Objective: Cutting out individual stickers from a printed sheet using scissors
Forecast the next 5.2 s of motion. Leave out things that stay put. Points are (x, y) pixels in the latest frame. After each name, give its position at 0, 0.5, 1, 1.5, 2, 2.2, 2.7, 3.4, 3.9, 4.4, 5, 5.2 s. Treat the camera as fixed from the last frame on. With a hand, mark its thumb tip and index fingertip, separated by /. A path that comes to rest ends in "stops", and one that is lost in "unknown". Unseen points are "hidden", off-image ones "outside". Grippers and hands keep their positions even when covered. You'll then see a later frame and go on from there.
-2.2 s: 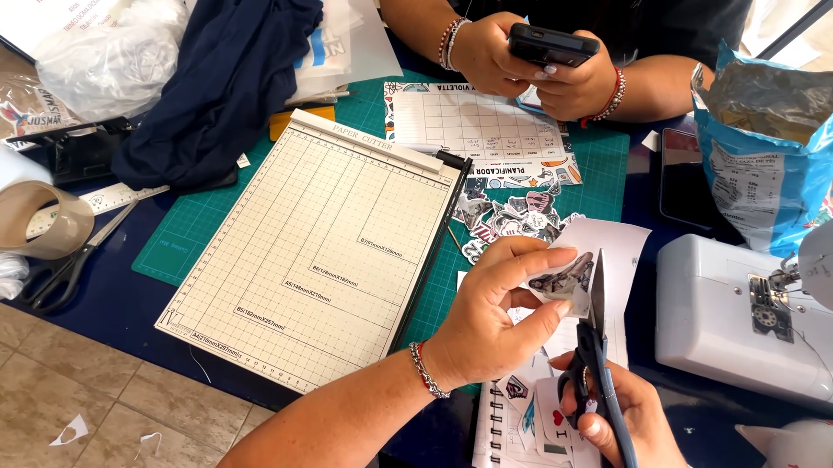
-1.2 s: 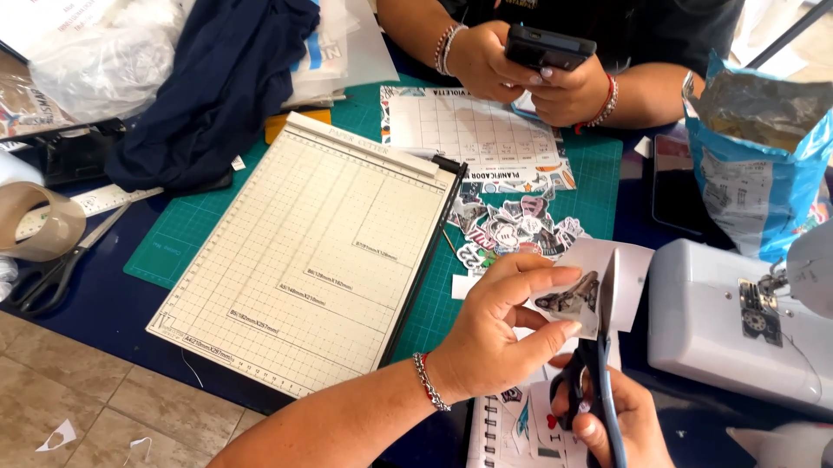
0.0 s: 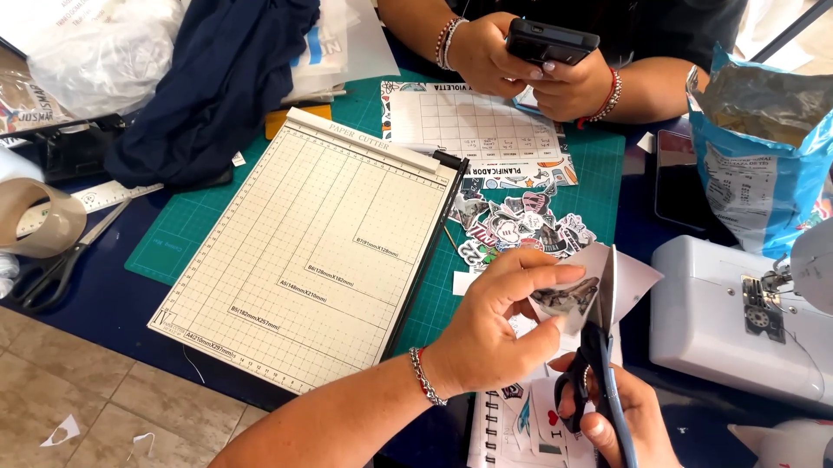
dark blue-handled scissors: (600, 343) (608, 342) (605, 339) (611, 338) (613, 341) (615, 340) (604, 346) (592, 352) (585, 352) (590, 345) (596, 346) (598, 344)
printed figure sticker on white paper: (575, 296) (587, 298) (577, 295) (581, 304) (581, 304) (580, 290) (565, 274) (552, 274) (553, 277) (566, 290) (574, 299) (577, 299)
left hand: (556, 323)/(579, 277) (573, 323)/(583, 291) (572, 317)/(572, 284) (572, 321)/(580, 294) (569, 318)/(581, 293) (566, 307)/(571, 291) (551, 292)/(557, 270) (537, 277)/(545, 257) (538, 277)/(545, 259) (552, 291)/(558, 272) (566, 307)/(565, 285) (567, 309)/(566, 286)
right hand: (591, 423)/(556, 370) (592, 417)/(560, 367) (590, 419)/(561, 370) (600, 423)/(563, 355) (608, 426)/(564, 360) (612, 425)/(567, 364) (606, 427)/(564, 373) (594, 433)/(561, 381) (588, 436)/(555, 380) (587, 429)/(554, 372) stops

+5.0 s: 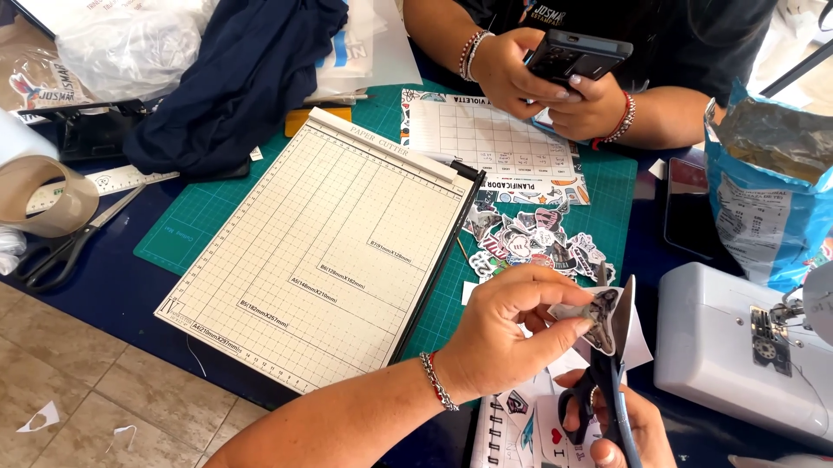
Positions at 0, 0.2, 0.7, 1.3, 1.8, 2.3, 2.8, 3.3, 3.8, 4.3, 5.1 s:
printed figure sticker on white paper: (596, 317) (599, 317) (603, 315) (594, 314) (602, 326) (606, 324) (600, 319) (598, 325) (589, 318) (587, 292) (574, 285)
left hand: (587, 324)/(588, 303) (588, 327)/(589, 304) (584, 323)/(589, 306) (572, 310)/(586, 297) (583, 324)/(595, 311) (586, 325)/(595, 311) (579, 315)/(589, 303) (577, 323)/(593, 320) (587, 330)/(596, 307) (571, 304)/(574, 290) (554, 281)/(559, 267)

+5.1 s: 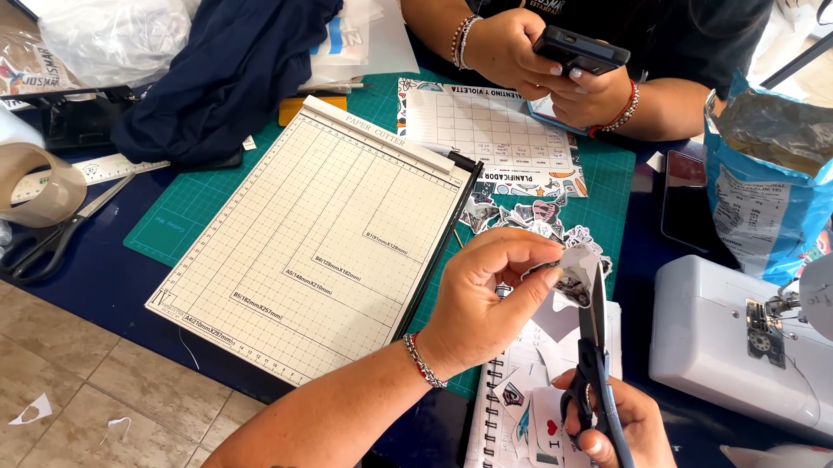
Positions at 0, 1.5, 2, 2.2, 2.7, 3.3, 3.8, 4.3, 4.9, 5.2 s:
dark blue-handled scissors: (594, 359) (601, 360) (600, 359) (603, 360) (604, 357) (595, 362) (599, 363) (611, 363) stops
printed figure sticker on white paper: (573, 277) (582, 297) (584, 302) (588, 307) (582, 301) (573, 285) (578, 302) (595, 316) (604, 319) (613, 323)
left hand: (553, 273)/(557, 259) (565, 290)/(569, 277) (568, 293)/(572, 285) (571, 301)/(577, 290) (580, 317)/(572, 261) (566, 294)/(560, 253) (575, 309)/(578, 278) (579, 315)/(586, 300) (573, 312)/(591, 301) (583, 319)/(596, 305)
right hand: (585, 438)/(556, 386) (599, 445)/(557, 381) (596, 445)/(554, 379) (599, 443)/(557, 376) (595, 442)/(559, 379) (590, 445)/(554, 389) (596, 446)/(552, 380) (604, 444)/(560, 379) stops

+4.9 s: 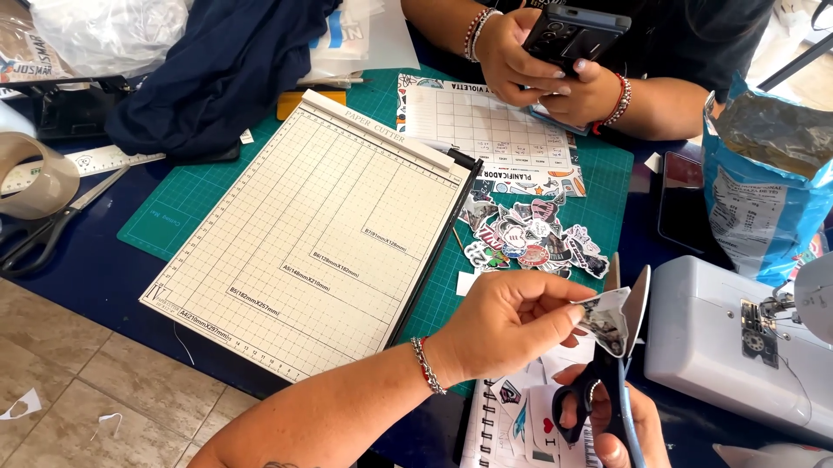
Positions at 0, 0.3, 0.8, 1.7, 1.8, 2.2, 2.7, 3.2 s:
dark blue-handled scissors: (614, 364) (615, 364) (600, 364) (599, 363) (598, 363) (601, 361) (599, 357) (597, 355)
printed figure sticker on white paper: (605, 320) (615, 324) (601, 332) (602, 333) (599, 332) (570, 312) (564, 316) (564, 317)
left hand: (575, 313)/(592, 302) (584, 320)/(598, 306) (587, 317)/(578, 318) (584, 316)/(576, 318) (583, 313)/(575, 314) (568, 290)/(581, 283) (575, 305)/(576, 300) (574, 303)/(577, 299)
right hand: (606, 442)/(559, 380) (606, 438)/(561, 377) (590, 441)/(551, 381) (580, 434)/(555, 381) (578, 435)/(556, 383) (600, 448)/(551, 371) (594, 444)/(554, 370) (588, 436)/(554, 371)

